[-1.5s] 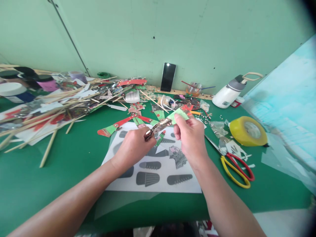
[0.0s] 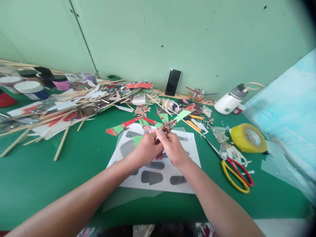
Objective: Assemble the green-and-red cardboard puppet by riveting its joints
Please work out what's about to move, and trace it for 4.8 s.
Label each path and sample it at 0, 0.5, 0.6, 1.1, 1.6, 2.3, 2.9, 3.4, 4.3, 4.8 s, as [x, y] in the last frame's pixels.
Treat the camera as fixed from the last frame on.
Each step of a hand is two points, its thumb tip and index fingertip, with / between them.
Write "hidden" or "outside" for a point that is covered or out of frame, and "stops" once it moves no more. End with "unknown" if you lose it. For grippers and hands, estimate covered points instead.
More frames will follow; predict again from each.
metal punch pliers: [165, 129] [163, 131] [161, 128] [160, 127] [156, 128] [148, 129] [146, 129] [144, 126] [160, 133] [141, 118]
green-and-red cardboard puppet limb: [183, 115] [176, 116] [172, 112] [173, 110] [168, 109] [155, 112] [154, 113] [151, 111] [168, 114] [170, 115]
left hand: [165, 144]/[163, 146] [169, 146]/[162, 147] [170, 142]/[162, 146] [154, 119]/[163, 136] [149, 121]/[158, 137] [142, 130]/[150, 133] [140, 134]/[146, 139] [140, 132]/[144, 136] [152, 130]/[154, 148] [136, 112]/[144, 127]
right hand: [157, 131]/[150, 141] [155, 132]/[156, 146] [159, 129]/[154, 140] [149, 132]/[147, 132] [150, 133]/[147, 133] unknown

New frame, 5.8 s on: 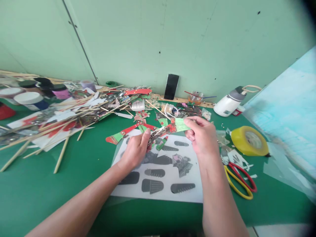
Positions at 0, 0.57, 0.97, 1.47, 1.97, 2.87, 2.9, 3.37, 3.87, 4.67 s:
green-and-red cardboard puppet limb: [180, 124] [179, 125] [179, 126] [179, 126] [172, 117] [174, 117] stops
left hand: [149, 134]/[150, 150] [150, 133]/[148, 151] [147, 133]/[145, 150] [145, 134]/[144, 148] [141, 131]/[141, 146] stops
right hand: [184, 119]/[185, 120] [183, 120]/[184, 121] [183, 120]/[184, 122] [182, 119]/[184, 122] [168, 123]/[168, 133] [170, 123]/[168, 131] stops

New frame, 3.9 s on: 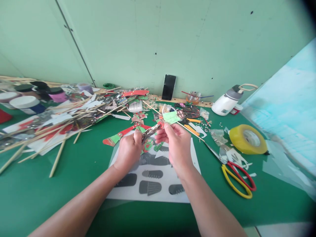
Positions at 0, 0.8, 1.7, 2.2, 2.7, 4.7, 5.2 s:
metal punch pliers: [149, 132] [149, 133] [149, 134] [149, 133] [150, 133] [152, 138] [146, 147]
green-and-red cardboard puppet limb: [171, 117] [172, 118] [168, 122] [167, 123] [168, 122] [166, 118] [158, 123]
left hand: [138, 133]/[139, 146] [139, 133]/[139, 146] [137, 134]/[136, 146] [137, 135]/[139, 145] [137, 136]/[140, 142] [145, 137]/[148, 152] unknown
right hand: [165, 123]/[164, 130] [165, 124]/[165, 130] [162, 126]/[163, 131] [161, 127]/[162, 132] [161, 126]/[162, 131] [139, 138]/[138, 154] [134, 148]/[133, 157]

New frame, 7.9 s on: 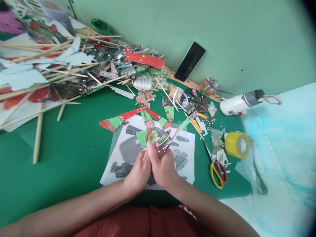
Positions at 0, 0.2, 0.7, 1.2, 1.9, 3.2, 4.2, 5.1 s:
metal punch pliers: [162, 147] [166, 149] [162, 146] [161, 148] [167, 149] [167, 153] [167, 156] [153, 141]
green-and-red cardboard puppet limb: [183, 125] [187, 131] [178, 124] [178, 126] [184, 132] [186, 131] [175, 138] [167, 139]
left hand: [154, 150]/[160, 155] [156, 151]/[159, 159] [153, 149]/[154, 157] [151, 152]/[152, 154] [161, 149]/[165, 152] [157, 157]/[161, 164] unknown
right hand: [150, 146]/[151, 158] [152, 147]/[153, 158] [146, 147]/[144, 154] [145, 146]/[149, 158] [154, 145]/[150, 157] [153, 151]/[149, 161] [158, 154]/[153, 150] [166, 142]/[168, 135]

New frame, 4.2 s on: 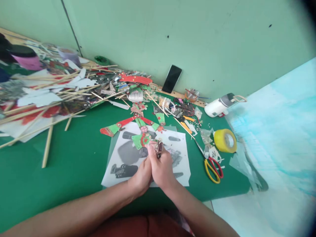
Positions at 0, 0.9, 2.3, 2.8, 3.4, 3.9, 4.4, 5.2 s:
metal punch pliers: [159, 149] [146, 136] [158, 148] [160, 149] [162, 153] [163, 154] [165, 155] [164, 151]
green-and-red cardboard puppet limb: [164, 134] [160, 140] [186, 131] [183, 131] [185, 129] [186, 133] [185, 136] [184, 140]
right hand: [151, 147]/[148, 146] [160, 142]/[161, 137] [192, 129]/[192, 123] [191, 129]/[191, 121] [193, 128]/[192, 121] [190, 132]/[191, 131] [190, 133]/[192, 132] [190, 135]/[192, 136]

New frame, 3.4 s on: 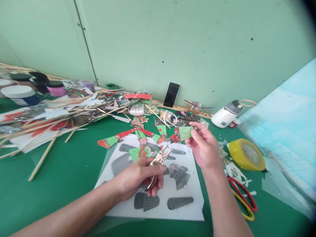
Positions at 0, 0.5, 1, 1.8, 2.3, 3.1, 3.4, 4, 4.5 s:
metal punch pliers: [157, 163] [159, 164] [161, 165] [162, 161] [161, 159] [157, 156] stops
green-and-red cardboard puppet limb: [185, 133] [186, 138] [186, 142] [185, 147] [184, 146] [185, 137] [184, 137] [183, 138] [180, 139]
left hand: [166, 167]/[161, 184] [167, 170]/[161, 188] [169, 174]/[162, 187] [168, 170]/[159, 180] [164, 167]/[157, 174] [159, 161]/[150, 169] stops
right hand: [193, 131]/[191, 124] [190, 136]/[190, 134] [192, 138]/[192, 136] [192, 140]/[192, 140] [193, 141]/[192, 140] [192, 131]/[194, 125] [192, 131]/[193, 127] [190, 132]/[191, 128] [188, 133]/[188, 129]

